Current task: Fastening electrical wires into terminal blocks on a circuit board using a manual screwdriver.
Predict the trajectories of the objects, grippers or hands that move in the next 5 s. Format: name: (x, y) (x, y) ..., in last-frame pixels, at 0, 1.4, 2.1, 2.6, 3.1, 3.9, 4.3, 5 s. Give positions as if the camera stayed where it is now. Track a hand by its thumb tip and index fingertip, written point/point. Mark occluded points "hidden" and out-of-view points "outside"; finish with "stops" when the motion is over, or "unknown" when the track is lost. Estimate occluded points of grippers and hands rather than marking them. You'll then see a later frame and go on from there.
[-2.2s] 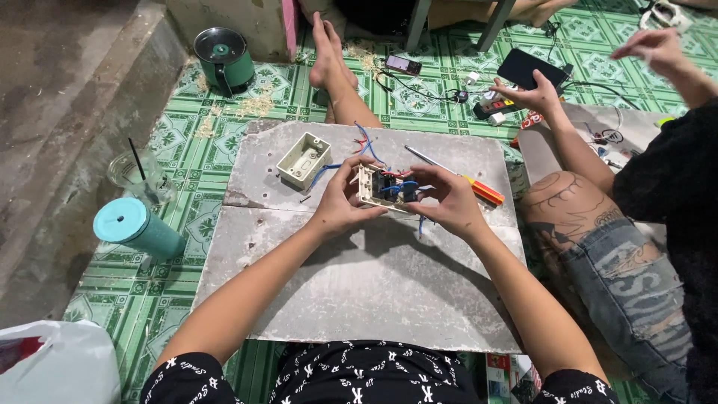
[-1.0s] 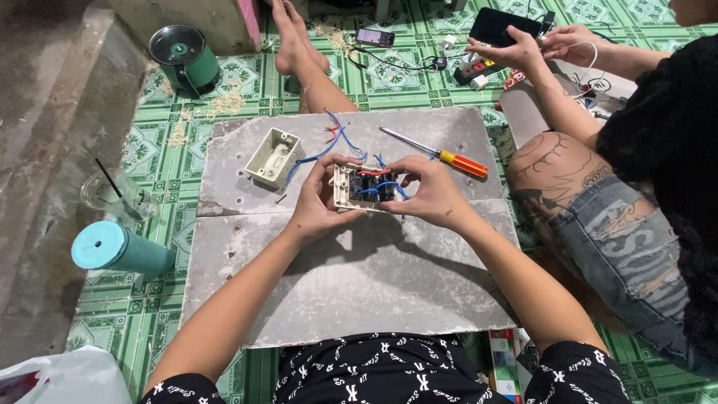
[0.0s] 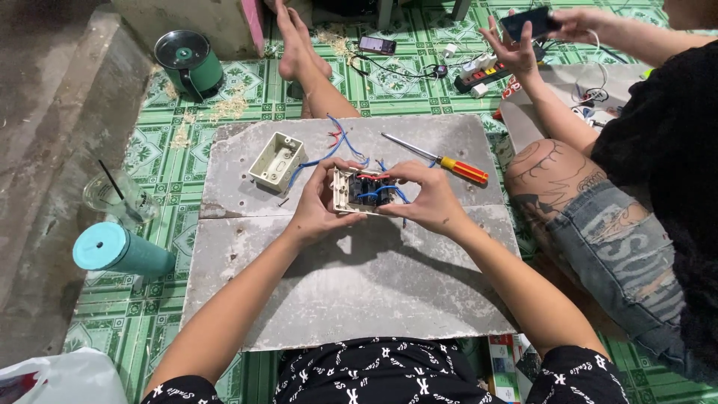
white socket panel with black terminals and wires: (365, 192) (363, 216) stops
left hand: (363, 218)/(344, 167) (356, 242)/(369, 190) (357, 208)/(356, 155) (327, 174)/(333, 173) (332, 187)/(338, 177) (353, 191)/(353, 180) (372, 238)/(378, 188) (373, 233)/(383, 190)
right hand: (378, 208)/(382, 175) (376, 238)/(362, 182) (387, 184)/(387, 178) (386, 184)/(387, 180) (387, 197)/(385, 191) (384, 211)/(381, 204) stops

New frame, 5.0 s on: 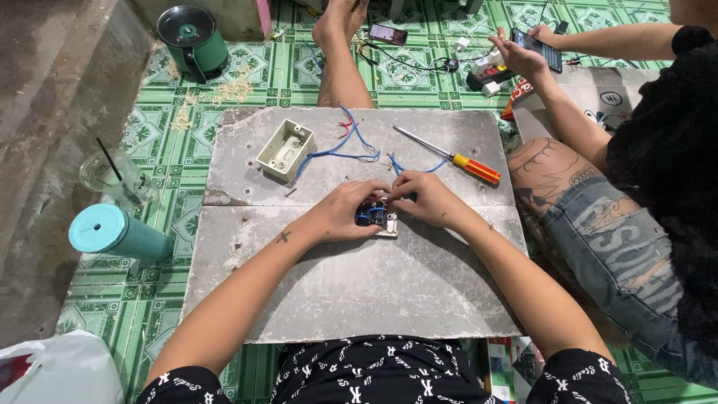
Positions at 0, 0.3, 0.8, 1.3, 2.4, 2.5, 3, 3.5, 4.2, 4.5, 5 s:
screwdriver with red and yellow handle: (452, 158) (452, 158) (452, 158) (451, 157) (473, 147) (451, 140) (395, 160) (393, 160) (399, 163) (402, 164) (398, 171)
left hand: (381, 229)/(394, 186) (381, 232)/(393, 188) (380, 230)/(391, 189) (380, 229)/(390, 193) stops
right hand: (393, 206)/(388, 201) (392, 208)/(384, 199) (396, 200)/(391, 192) (465, 161)/(467, 146) (465, 130)/(522, 79) (453, 111)/(469, 76) (388, 131)/(386, 119) (384, 134)/(382, 121) (399, 135)/(386, 97) (402, 145)/(390, 105) (399, 158)/(384, 122)

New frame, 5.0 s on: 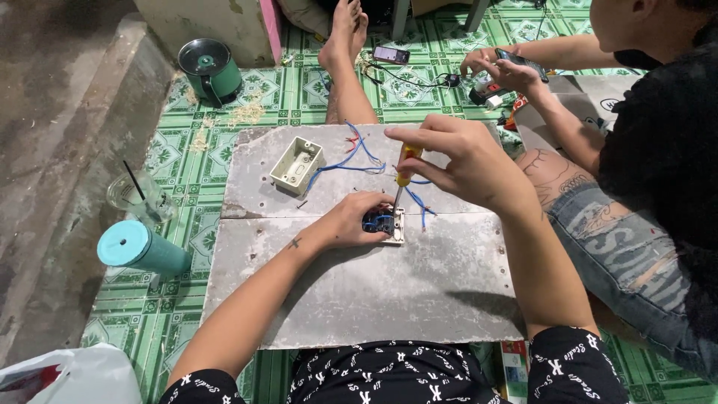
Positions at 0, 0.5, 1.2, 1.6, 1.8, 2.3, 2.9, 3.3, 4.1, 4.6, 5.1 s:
screwdriver with red and yellow handle: (404, 175) (401, 174) (408, 176) (407, 175) (410, 180) (409, 175) (406, 179) (410, 180) (405, 180) (424, 153) (422, 144)
left hand: (388, 237)/(397, 202) (388, 238)/(396, 203) (387, 238)/(397, 201) (388, 239)/(396, 202) (388, 237)/(396, 201) (387, 239)/(397, 202) (386, 238)/(396, 202) (386, 238)/(396, 202) (385, 238)/(394, 201) (384, 240)/(396, 195) (356, 180)/(360, 173)
right hand: (404, 163)/(389, 130) (396, 158)/(376, 123) (407, 165)/(394, 128) (410, 158)/(392, 114) (411, 165)/(396, 133) (420, 157)/(396, 118) (416, 162)/(395, 133) (422, 163)/(401, 131) (407, 167)/(388, 137) (432, 132)/(427, 105) (444, 159)/(447, 138)

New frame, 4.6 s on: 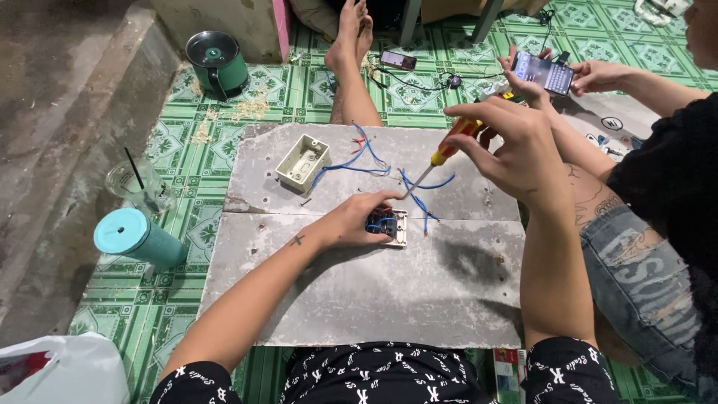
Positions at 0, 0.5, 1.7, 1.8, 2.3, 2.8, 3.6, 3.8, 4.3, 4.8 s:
white socket panel with black terminals and wires: (383, 226) (380, 226) (380, 226) (380, 226) (380, 226) (383, 226) (382, 214) (380, 208) stops
screwdriver with red and yellow handle: (440, 157) (432, 148) (434, 171) stops
left hand: (387, 242)/(402, 198) (363, 181)/(367, 174) (386, 192)/(389, 191) (390, 193)/(392, 194) (387, 192)/(386, 196) (389, 227)/(394, 188) (386, 233)/(393, 183) (384, 226)/(389, 179) stops
right hand: (447, 137)/(443, 110) (451, 165)/(455, 145) (392, 198)/(388, 195) (394, 194)/(391, 197) (390, 195)/(385, 191) (401, 187)/(395, 187) (404, 194)/(400, 193) (402, 206)/(398, 204) (399, 217)/(395, 214) (401, 217)/(395, 212)

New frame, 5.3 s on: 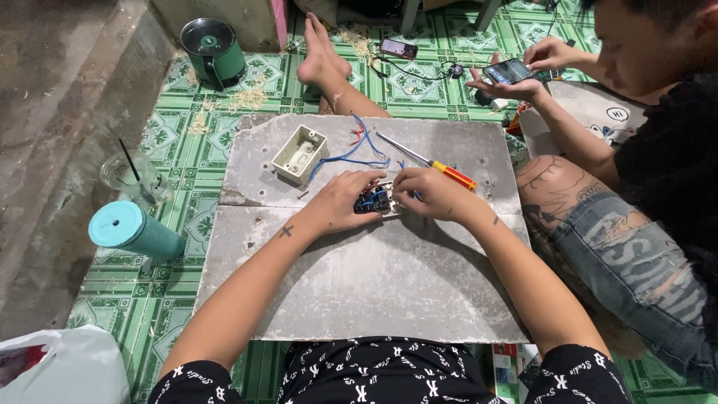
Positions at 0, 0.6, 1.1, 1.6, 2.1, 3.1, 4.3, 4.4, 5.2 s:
screwdriver with red and yellow handle: (432, 164) (433, 160) (439, 107) (414, 147) (395, 158) stops
left hand: (382, 218)/(388, 172) (381, 219)/(386, 174) (378, 218)/(386, 180) (377, 214)/(384, 183) (375, 218)/(385, 181) (375, 216)/(384, 190) (386, 205)/(386, 192) stops
right hand: (395, 199)/(394, 198) (438, 172)/(438, 158) (447, 112)/(460, 80) (409, 126)/(408, 105) (391, 141)/(380, 116) (384, 144)/(375, 126) (387, 143)/(376, 125) (387, 143)/(378, 125) (391, 143)/(382, 121)

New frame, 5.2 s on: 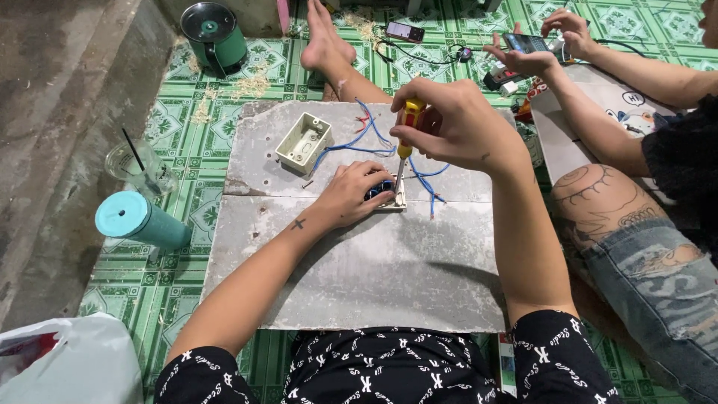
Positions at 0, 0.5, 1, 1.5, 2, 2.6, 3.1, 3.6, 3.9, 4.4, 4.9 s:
screwdriver with red and yellow handle: (405, 146) (401, 149) (404, 153) (402, 155) (400, 152) (402, 151) (402, 156) (402, 157) (401, 157) (399, 162) (402, 164)
right hand: (401, 129)/(391, 106) (391, 136)/(379, 111) (411, 142)/(374, 97) (394, 144)/(382, 125) (406, 141)/(374, 110) (398, 134)/(378, 102) (406, 140)/(371, 115) (398, 147)/(377, 111) (396, 143)/(376, 115) (401, 146)/(368, 122) (399, 152)/(383, 129)

